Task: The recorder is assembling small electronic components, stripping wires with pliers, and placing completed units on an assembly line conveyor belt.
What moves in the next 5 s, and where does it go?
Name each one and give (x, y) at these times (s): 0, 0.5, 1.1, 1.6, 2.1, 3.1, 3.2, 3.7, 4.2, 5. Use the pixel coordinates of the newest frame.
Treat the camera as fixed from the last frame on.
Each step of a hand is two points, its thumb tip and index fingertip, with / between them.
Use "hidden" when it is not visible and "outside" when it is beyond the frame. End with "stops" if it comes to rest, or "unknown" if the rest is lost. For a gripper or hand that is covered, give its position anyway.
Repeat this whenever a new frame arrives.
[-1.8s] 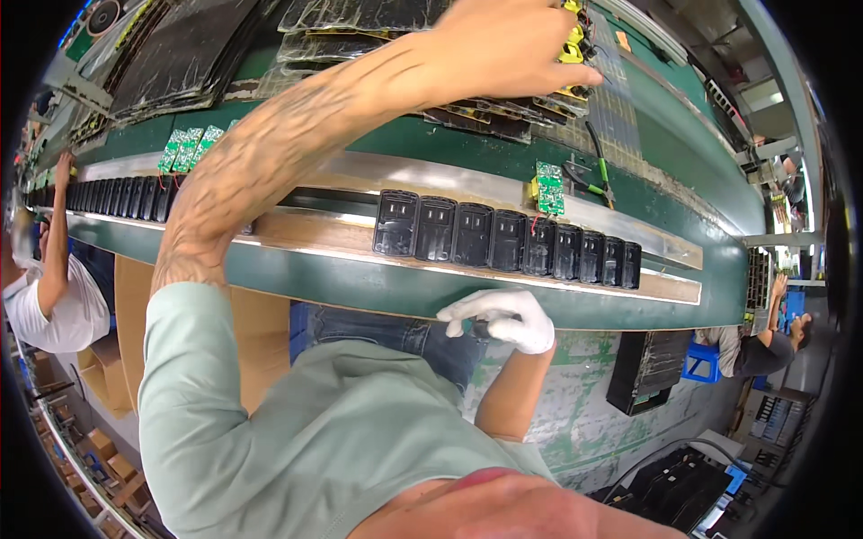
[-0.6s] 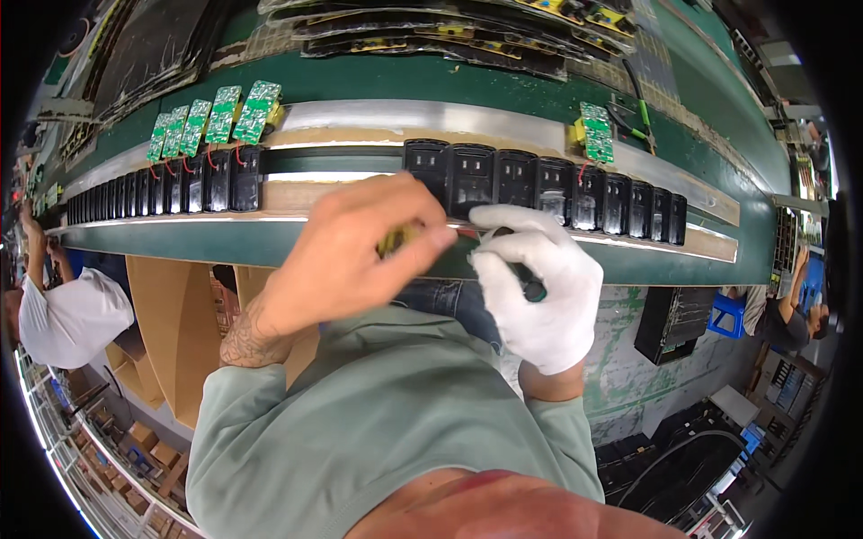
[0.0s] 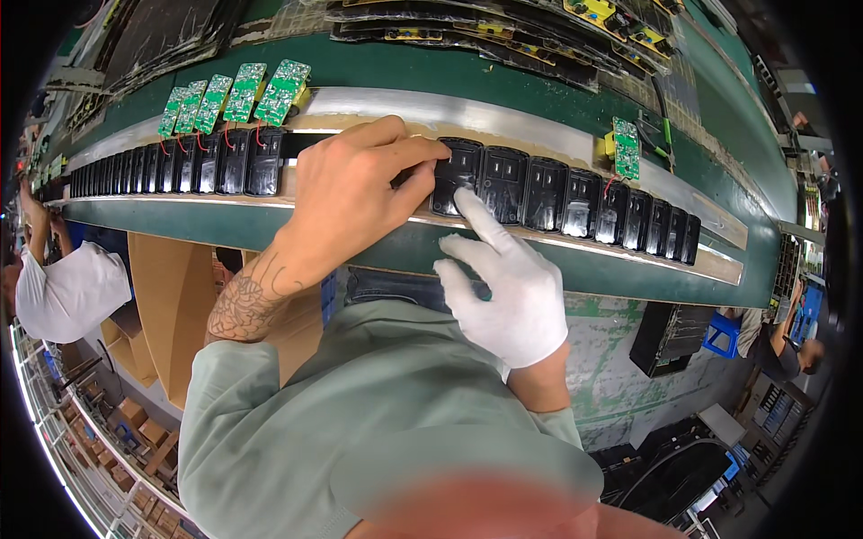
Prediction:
teal-handled wire stripping pliers: (479, 286) (479, 285) (486, 286) (555, 172) (519, 157) (499, 162) (504, 165) (518, 161) (508, 164) (599, 260)
right hand: (458, 272)/(456, 252) (459, 272)/(454, 251) (460, 274)/(455, 250) (650, 154)/(620, 125) (584, 130)/(587, 150) (574, 145)/(566, 183) (586, 151)/(576, 185) (622, 150)/(592, 133) (626, 160)/(589, 124) (703, 251)/(667, 230)

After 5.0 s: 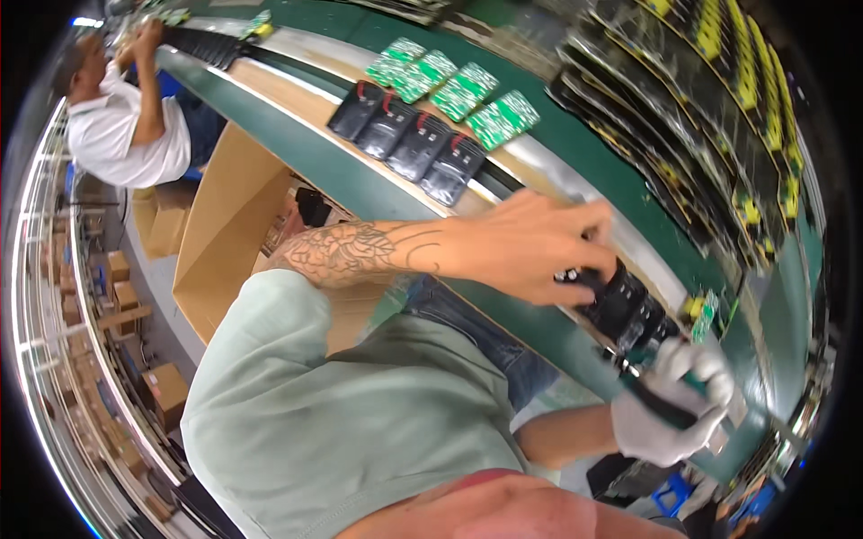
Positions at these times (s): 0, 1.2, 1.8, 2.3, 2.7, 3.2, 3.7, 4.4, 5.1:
teal-handled wire stripping pliers: (657, 387) (565, 364) (662, 323) (650, 298) (649, 296) (659, 321) (546, 341) (550, 357) (566, 368)
green circuit board with yellow parts: (573, 276) (574, 255) hidden hidden hidden hidden (556, 246) (604, 198) (520, 128)
black plastic casing: (593, 286) (588, 272) (592, 281) (592, 281) (592, 281) (592, 281) (582, 261) (559, 245) (473, 177)
left hand: (579, 265)/(586, 264) (566, 253)/(571, 251) (576, 251)/(576, 250) (575, 252)/(580, 249) (575, 251)/(579, 249) (577, 250)/(580, 245) (547, 261)/(571, 237) (564, 225)/(603, 207) (622, 339)/(649, 316)
right hand: (720, 410)/(711, 387) (542, 348)/(548, 327) (729, 371)/(734, 310) (714, 330)/(718, 286) (717, 326)/(708, 301) (713, 346)/(720, 322) (541, 327)/(558, 293) (529, 347)/(543, 310) (550, 369)/(544, 347)

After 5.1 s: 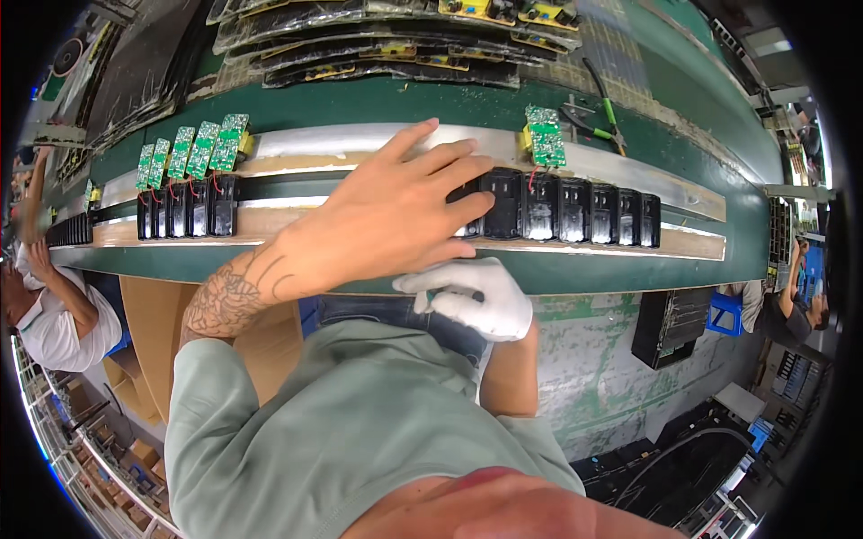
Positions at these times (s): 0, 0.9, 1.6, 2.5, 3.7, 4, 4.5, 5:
teal-handled wire stripping pliers: (452, 294) (545, 281) (490, 280) hidden hidden hidden (493, 180) (477, 178)
green circuit board with yellow parts: hidden (438, 185) (410, 230) (384, 229) (379, 171) (383, 177) (390, 187) (388, 190)
black plastic casing: (468, 205) (468, 205) (468, 205) (468, 205) (423, 199) stops
left hand: (461, 232)/(475, 190) (414, 195)/(464, 117) (371, 252)/(422, 210) (388, 228)/(398, 222) (371, 189)/(386, 176) (378, 183)/(394, 172) (389, 188)/(400, 177) (388, 190)/(400, 179)
right hand: (434, 306)/(412, 289) (480, 275)/(507, 242) (463, 257)/(462, 243) (470, 255)/(461, 239) (431, 287)/(430, 267) (435, 287)/(431, 263) (610, 158)/(562, 116) (591, 153)/(549, 149)

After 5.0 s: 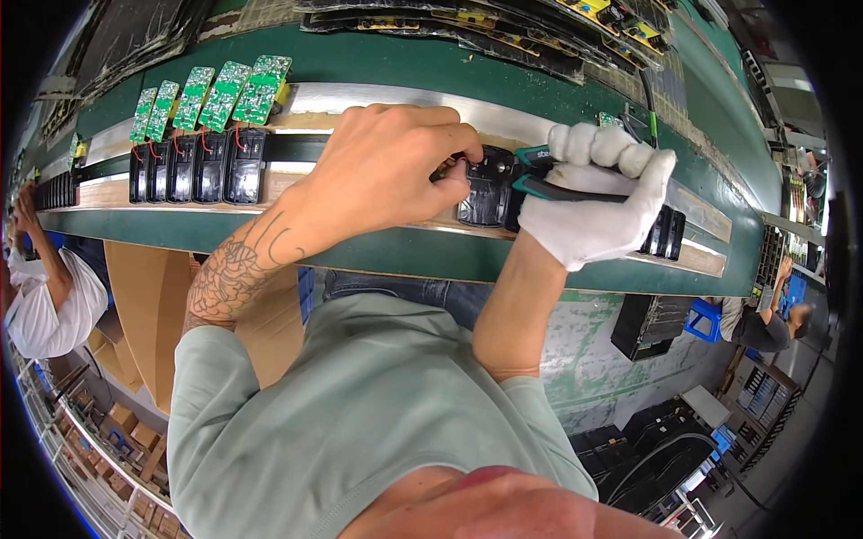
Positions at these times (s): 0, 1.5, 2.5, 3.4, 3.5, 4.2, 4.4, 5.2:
teal-handled wire stripping pliers: (550, 175) (526, 273) (601, 231) (564, 183) (565, 183) (493, 291) (489, 284) (647, 313)
green circuit board with yellow parts: (445, 167) (448, 166) hidden hidden hidden (443, 178) (476, 131) (297, 83)
black plastic casing: (485, 186) (481, 184) (484, 191) (484, 191) (484, 191) (480, 184) (476, 183) (260, 164)
left hand: (447, 168)/(459, 157) (451, 162)/(450, 160) (454, 166)/(458, 165) (457, 165)/(458, 165) (457, 165)/(458, 165) (419, 183)/(445, 157) (449, 167)/(482, 127) (305, 144)/(316, 81)
right hand: (658, 177)/(631, 167) (501, 271)/(488, 238) (693, 231)/(649, 153) (660, 182)/(639, 153) (659, 182)/(637, 156) (472, 281)/(464, 250) (463, 277)/(457, 247) (676, 290)/(685, 273)

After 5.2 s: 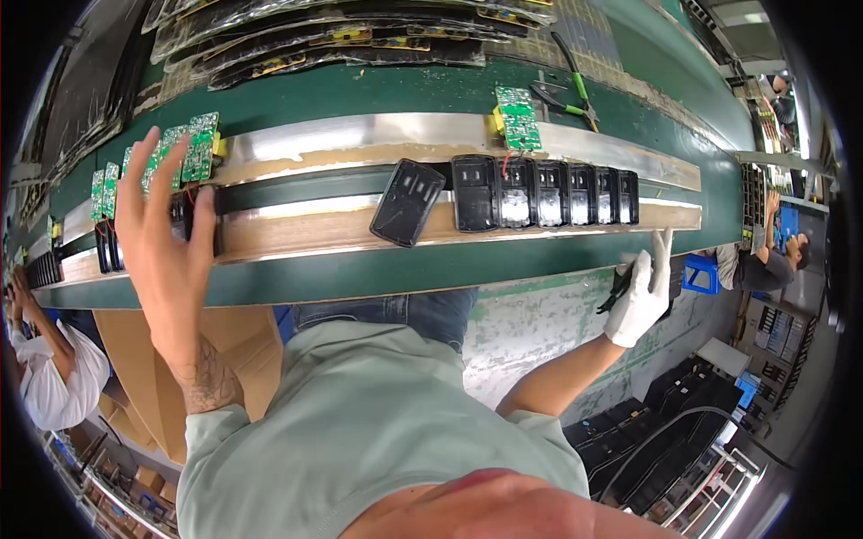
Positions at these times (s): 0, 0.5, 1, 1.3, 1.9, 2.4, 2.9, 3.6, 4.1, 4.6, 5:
teal-handled wire stripping pliers: (619, 286) (597, 257) hidden hidden hidden hidden hidden (377, 269) (260, 238) (473, 257) (456, 252)
green circuit board with yellow parts: (168, 162) (168, 162) (159, 158) (79, 213) (81, 206) stops
green circuit board with yellow parts: (202, 146) (197, 148) (197, 150) (91, 201) stops
black plastic casing: (202, 220) (103, 246) stops
black plastic casing: (407, 202) (418, 192) (369, 202) (369, 202) (256, 209) (211, 212) (124, 252) (115, 231) (131, 247) (282, 198) (279, 208)
black plastic casing: (473, 193) (473, 193) (473, 193) (473, 193) (315, 194) (257, 190) (141, 228) (146, 213) (161, 217) (180, 223) (200, 228)
black casing with wired circuit board: (514, 164) (514, 164) (514, 164) (514, 164) (362, 160) (293, 165) (167, 187) (161, 199) (122, 214) stops
black plastic casing: (549, 193) (549, 193) (549, 193) (549, 193) (401, 189) (332, 190) (189, 209) (199, 208) (168, 218) (145, 228) (145, 228)
black plastic casing: (580, 194) (580, 194) (580, 194) (580, 194) (450, 187) (382, 184) (217, 205) (237, 198) (198, 210) (166, 222) (166, 222)
black plastic casing: (605, 195) (605, 195) (605, 195) (605, 195) (494, 186) (431, 182) (251, 200) (279, 188) (231, 201) (191, 214) (191, 214)
black plastic casing: (627, 197) (621, 196) (616, 198) (604, 197) (507, 202) (464, 195) (302, 167) (288, 200) (249, 204) (219, 207) (219, 207)
black casing with wired circuit board: (151, 202) (151, 202) (125, 215) (66, 255) hidden hidden hidden hidden hidden hidden hidden
black casing with wired circuit board: (130, 207) (130, 207) (110, 223) (58, 259) hidden hidden hidden hidden hidden hidden hidden
black casing with wired circuit board: (112, 218) (112, 218) (92, 233) (52, 265) hidden hidden hidden hidden hidden hidden hidden
black casing with wired circuit board: (100, 222) (100, 222) (80, 238) (44, 272) hidden hidden hidden hidden hidden hidden hidden
left hand: (218, 199)/(211, 143) (459, 278)/(463, 190) (198, 196)/(172, 141) (126, 215)/(96, 180) (226, 221)/(228, 211) (214, 204)/(211, 199) (141, 231)/(125, 220) (137, 241)/(128, 228) (139, 264)/(125, 245) (282, 214)/(271, 177) (187, 223)/(150, 193)
right hand: (645, 255)/(653, 233) (615, 239)/(620, 220) (621, 236)/(619, 216) (610, 237)/(607, 216) (511, 244)/(524, 213) (445, 256)/(459, 202) (295, 263)/(297, 201) (363, 251)/(345, 205) (284, 250)/(268, 211) (465, 206)/(433, 198) (503, 144)/(429, 157)

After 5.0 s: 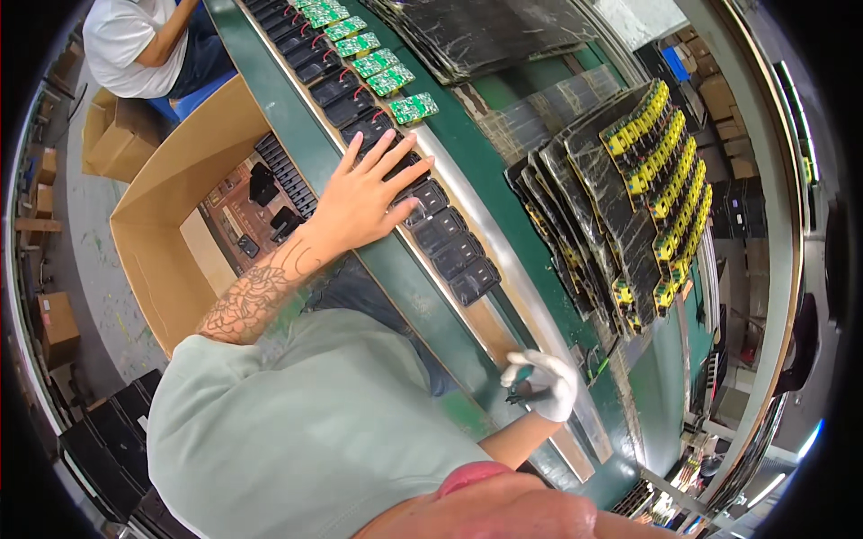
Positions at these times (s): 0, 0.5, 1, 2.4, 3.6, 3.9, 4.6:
teal-handled wire stripping pliers: (526, 385) (506, 221) stops
stack of black plastic casings: hidden hidden (270, 202) (355, 208) (557, 379) (554, 380) (488, 351)
left hand: (413, 201)/(428, 160) (464, 321)/(484, 303) (262, 179)/(266, 170) (364, 234)/(352, 175) unknown
right hand: (574, 367)/(543, 340) (503, 227)/(504, 204) (476, 287)/(473, 274) (446, 303)/(467, 256) (572, 391)/(577, 366) (569, 390)/(572, 367) (519, 354)/(498, 338)

